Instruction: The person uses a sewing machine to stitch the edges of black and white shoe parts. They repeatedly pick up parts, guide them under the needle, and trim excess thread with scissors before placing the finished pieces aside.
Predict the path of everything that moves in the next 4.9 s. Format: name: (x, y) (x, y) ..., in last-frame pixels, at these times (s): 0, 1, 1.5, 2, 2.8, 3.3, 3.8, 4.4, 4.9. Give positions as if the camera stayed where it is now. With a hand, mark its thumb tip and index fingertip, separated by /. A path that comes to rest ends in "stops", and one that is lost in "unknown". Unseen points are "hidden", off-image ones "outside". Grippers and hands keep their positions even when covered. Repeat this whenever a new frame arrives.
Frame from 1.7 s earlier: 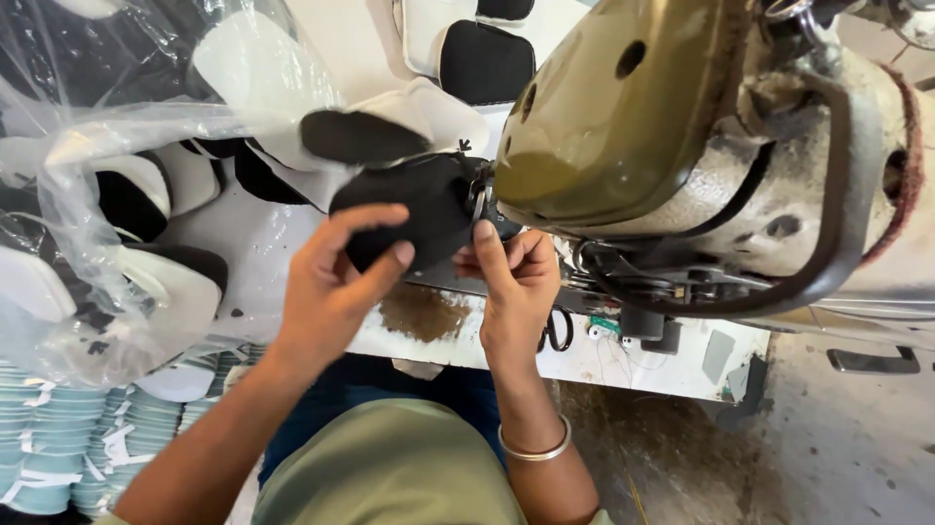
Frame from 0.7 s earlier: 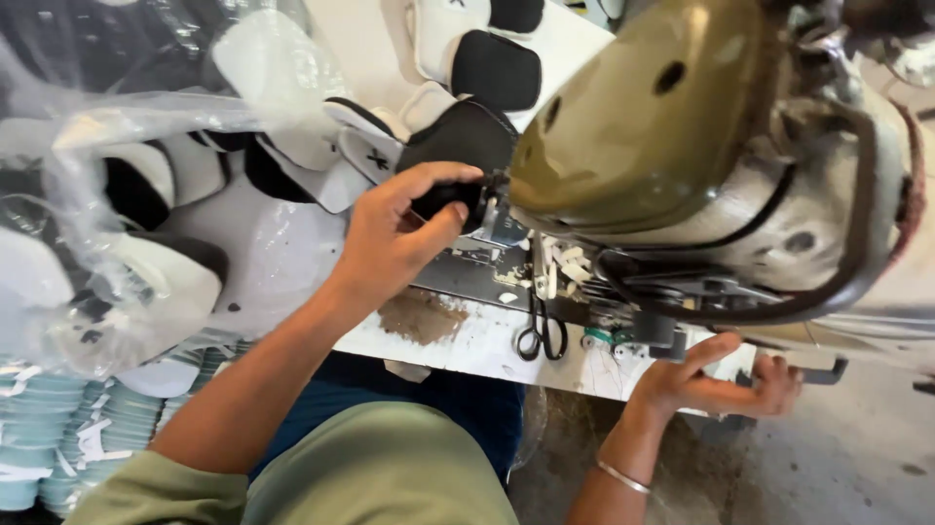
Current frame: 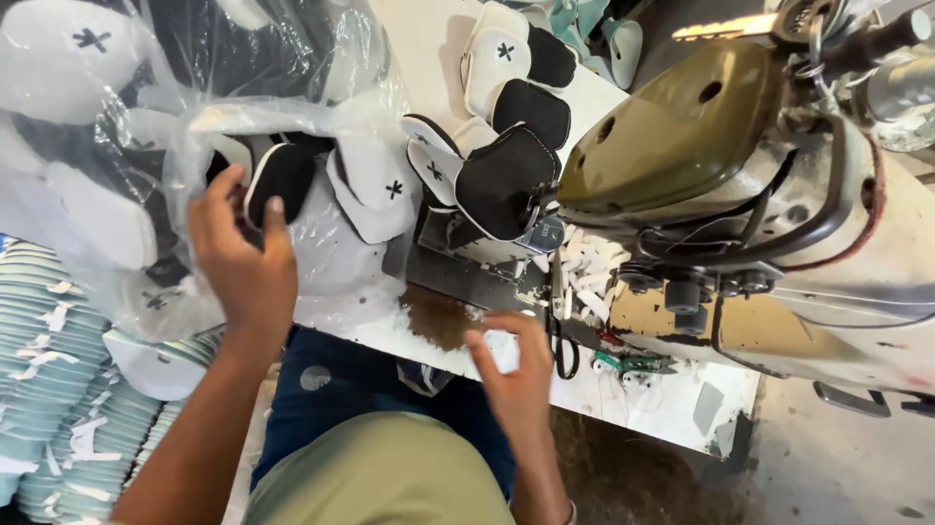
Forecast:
black and white shoe tongue: (280, 182) (427, 313) (425, 334) (428, 339) (483, 284) (491, 252) (490, 236) (501, 194) (483, 217)
left hand: (279, 207)/(243, 177) (419, 329)/(438, 299) (429, 386)/(445, 335) (429, 397)/(446, 349) (515, 324)/(507, 257) (506, 296)/(515, 227) (492, 282)/(514, 216) (505, 245)/(532, 185) (489, 244)/(475, 195)
right hand: (475, 335)/(492, 323) (452, 372)/(470, 351) (467, 394)/(474, 388) (526, 332)/(520, 322) (522, 262)/(544, 274) (527, 266)/(556, 280) (514, 283)/(536, 291) (521, 256)/(543, 284) (521, 260)/(547, 284)

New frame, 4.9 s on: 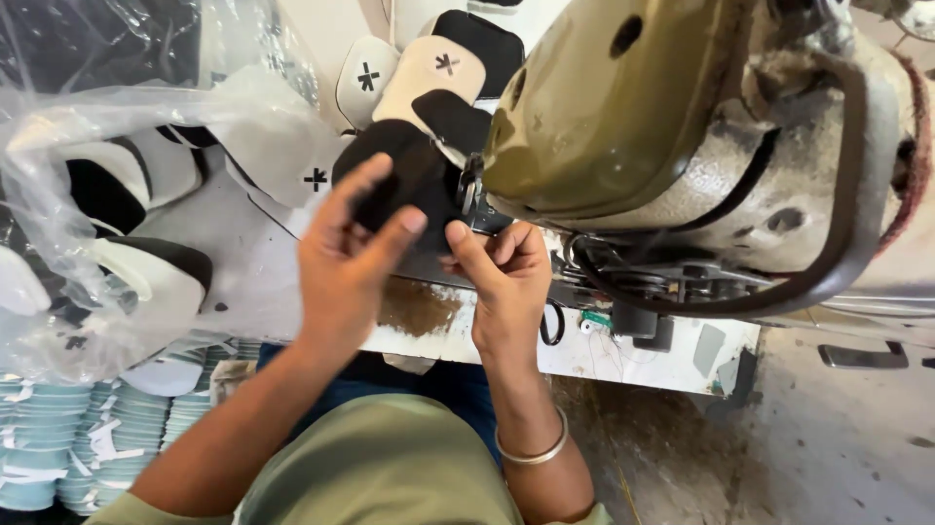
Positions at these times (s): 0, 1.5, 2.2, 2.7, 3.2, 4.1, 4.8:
black and white shoe tongue: (400, 193) (409, 211) (426, 145) (428, 134) stops
black and white shoe tongue: hidden (254, 176) (254, 176) (254, 176) (289, 209) (374, 302) (409, 344)
left hand: (414, 227)/(387, 164) (429, 276)/(421, 242) (445, 198)/(443, 158) (303, 205)/(207, 174) (269, 263)/(248, 227) (366, 348)/(379, 297) (425, 387)/(439, 352)
right hand: (464, 234)/(502, 255) (467, 235)/(505, 250) (789, 299)/(830, 331) (797, 468)/(814, 443) outside/(538, 479) (423, 364)/(428, 360) (467, 331)/(461, 308)

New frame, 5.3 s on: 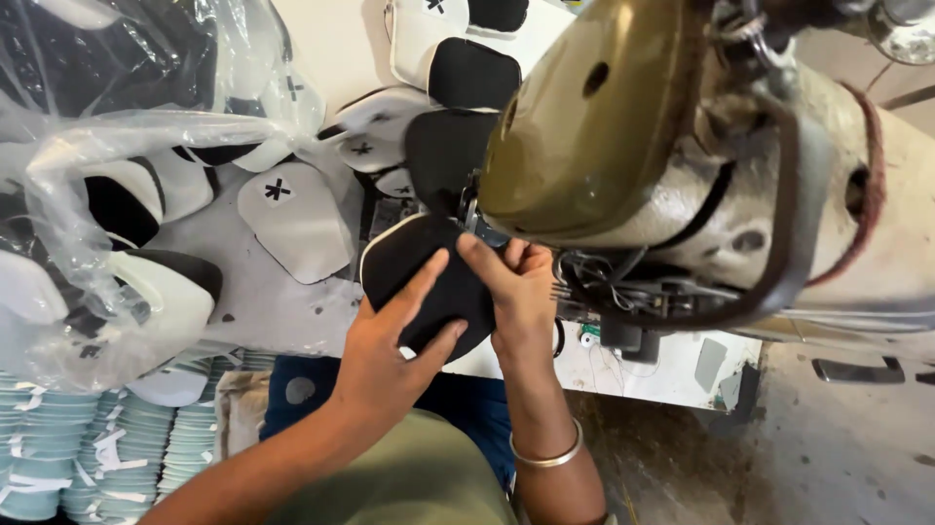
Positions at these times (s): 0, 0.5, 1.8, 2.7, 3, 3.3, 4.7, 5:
black and white shoe tongue: (424, 284) (418, 246) (384, 207) (420, 198) (430, 174) (439, 161) stops
black and white shoe tongue: (295, 222) (295, 222) (295, 222) (295, 222) (295, 222) (295, 222) (374, 355) (395, 365)
left hand: (460, 334)/(445, 261) (431, 305)/(448, 220) (406, 253)/(377, 194) (451, 271)/(442, 224) (449, 236)/(447, 188) (367, 249)/(342, 212) (370, 360)/(374, 315) (409, 408)/(416, 354)
right hand: (473, 246)/(508, 264) (462, 279)/(502, 279) (462, 256)/(502, 274) (509, 277)/(540, 270) (808, 344)/(838, 374) (815, 352)/(839, 365) (418, 386)/(411, 400) (444, 369)/(448, 362)

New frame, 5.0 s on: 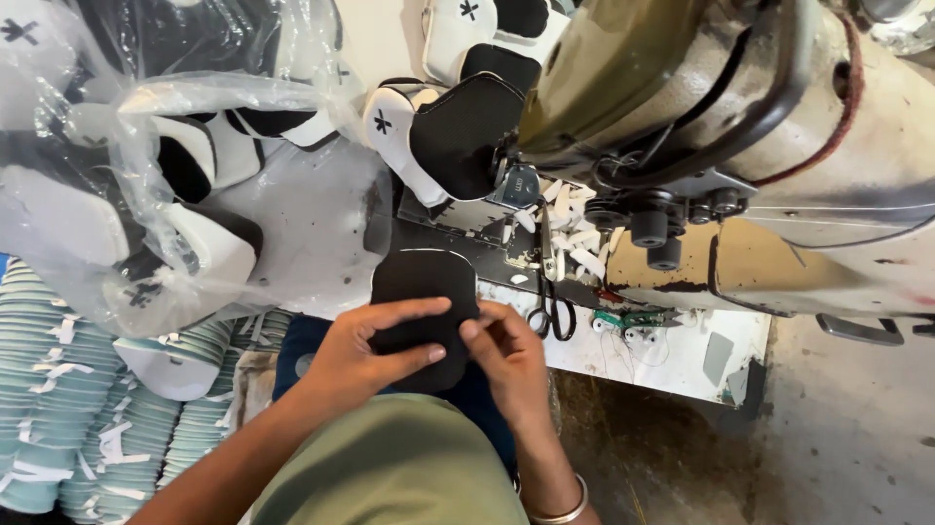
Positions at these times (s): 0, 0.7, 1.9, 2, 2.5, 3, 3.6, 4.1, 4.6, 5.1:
black and white shoe tongue: (424, 318) (448, 220) (454, 141) (447, 137) (422, 177) (438, 201) (458, 150) (458, 142) stops
black and white shoe tongue: (212, 251) (212, 251) (212, 251) (212, 251) (212, 251) (212, 251) (212, 251) (212, 251) (205, 267) (414, 314)
left hand: (436, 357)/(443, 310) (478, 265)/(467, 201) (460, 191)/(482, 131) (462, 195)/(472, 131) (419, 211)/(393, 161) (453, 264)/(449, 234) (477, 209)/(472, 169) (411, 214)/(409, 185) (220, 253)/(209, 239) (351, 320)/(382, 313)
right hand: (464, 331)/(467, 327) (502, 207)/(529, 227) (495, 214)/(522, 242) (500, 212)/(524, 241) (495, 210)/(522, 237) (496, 219)/(522, 241) (718, 290)/(755, 316) (798, 332)/(831, 352) (473, 324)/(489, 309) (468, 310)/(429, 290)

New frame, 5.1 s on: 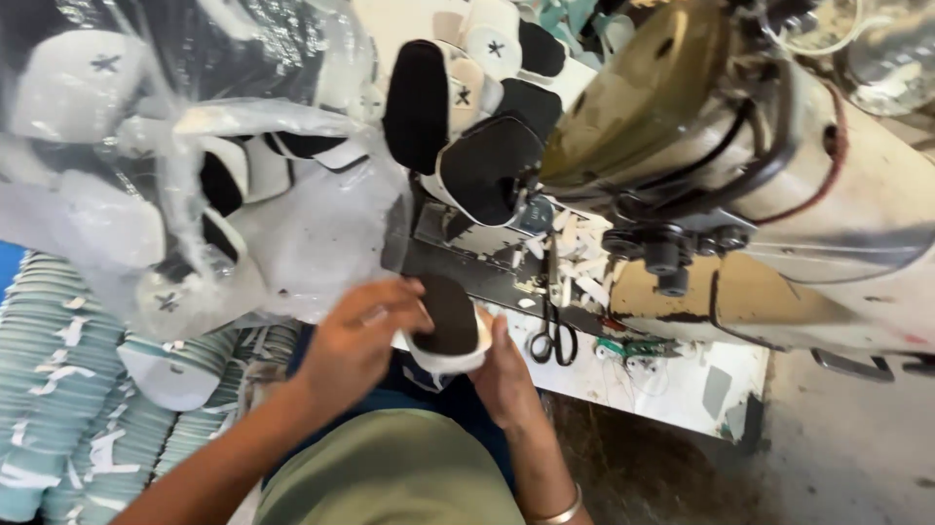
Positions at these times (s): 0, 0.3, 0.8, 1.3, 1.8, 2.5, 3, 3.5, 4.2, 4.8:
black and white shoe tongue: (446, 324) (456, 315) (430, 307) (427, 308) (432, 311) (429, 318) (430, 313) (433, 339) (438, 354) (452, 339)
left hand: (387, 326)/(419, 320) (436, 345)/(437, 304) (434, 307)/(440, 279) (436, 328)/(438, 285) (425, 314)/(437, 279) (440, 348)/(436, 287) (440, 346)/(438, 284) (444, 387)/(454, 322) (448, 389)/(461, 340) (452, 367)/(472, 328)
right hand: (493, 325)/(455, 305) (500, 322)/(477, 298) (464, 350)/(469, 310) (471, 355)/(480, 328) (455, 363)/(471, 344) (506, 335)/(506, 334) (469, 361)/(479, 335) (567, 280)/(582, 273) (530, 325)/(530, 319) (495, 344)/(485, 330)

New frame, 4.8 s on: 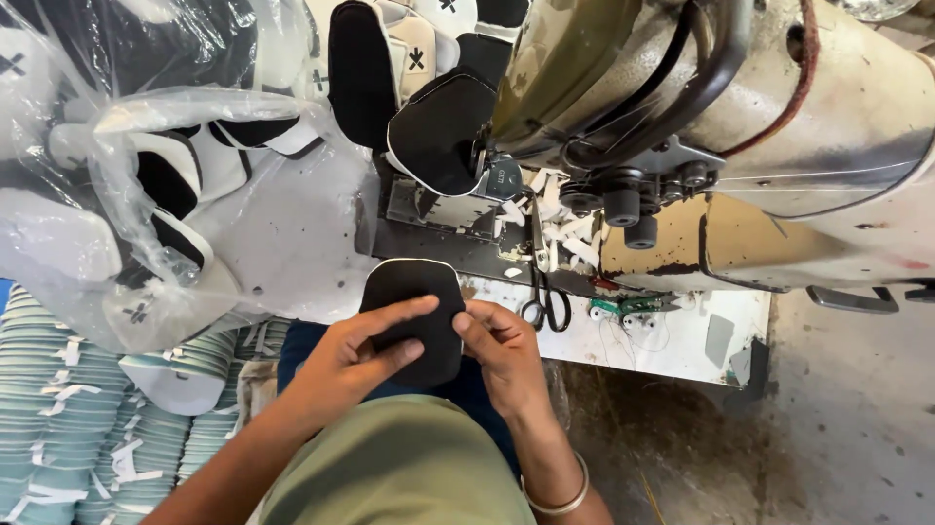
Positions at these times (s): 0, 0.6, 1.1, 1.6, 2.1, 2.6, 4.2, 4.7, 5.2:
black and white shoe tongue: (413, 321) (436, 265) (445, 210) (433, 182) (426, 144) (411, 169) (437, 121) stops
bunch of black and white shoe tongues: hidden hidden hidden hidden hidden hidden (227, 143) (237, 143) (283, 199)
left hand: (416, 351)/(433, 307) (458, 311)/(463, 256) (467, 258)/(469, 183) (436, 237)/(459, 164) (441, 194)/(447, 119) (397, 194)/(385, 152) (275, 156)/(259, 106) (273, 112)/(271, 76) (294, 245)/(252, 190)
right hand: (463, 321)/(453, 307) (482, 258)/(475, 253) (486, 230)/(511, 233) (468, 244)/(490, 251) (478, 206)/(504, 233) (474, 207)/(503, 235) (780, 262)/(822, 275) unknown

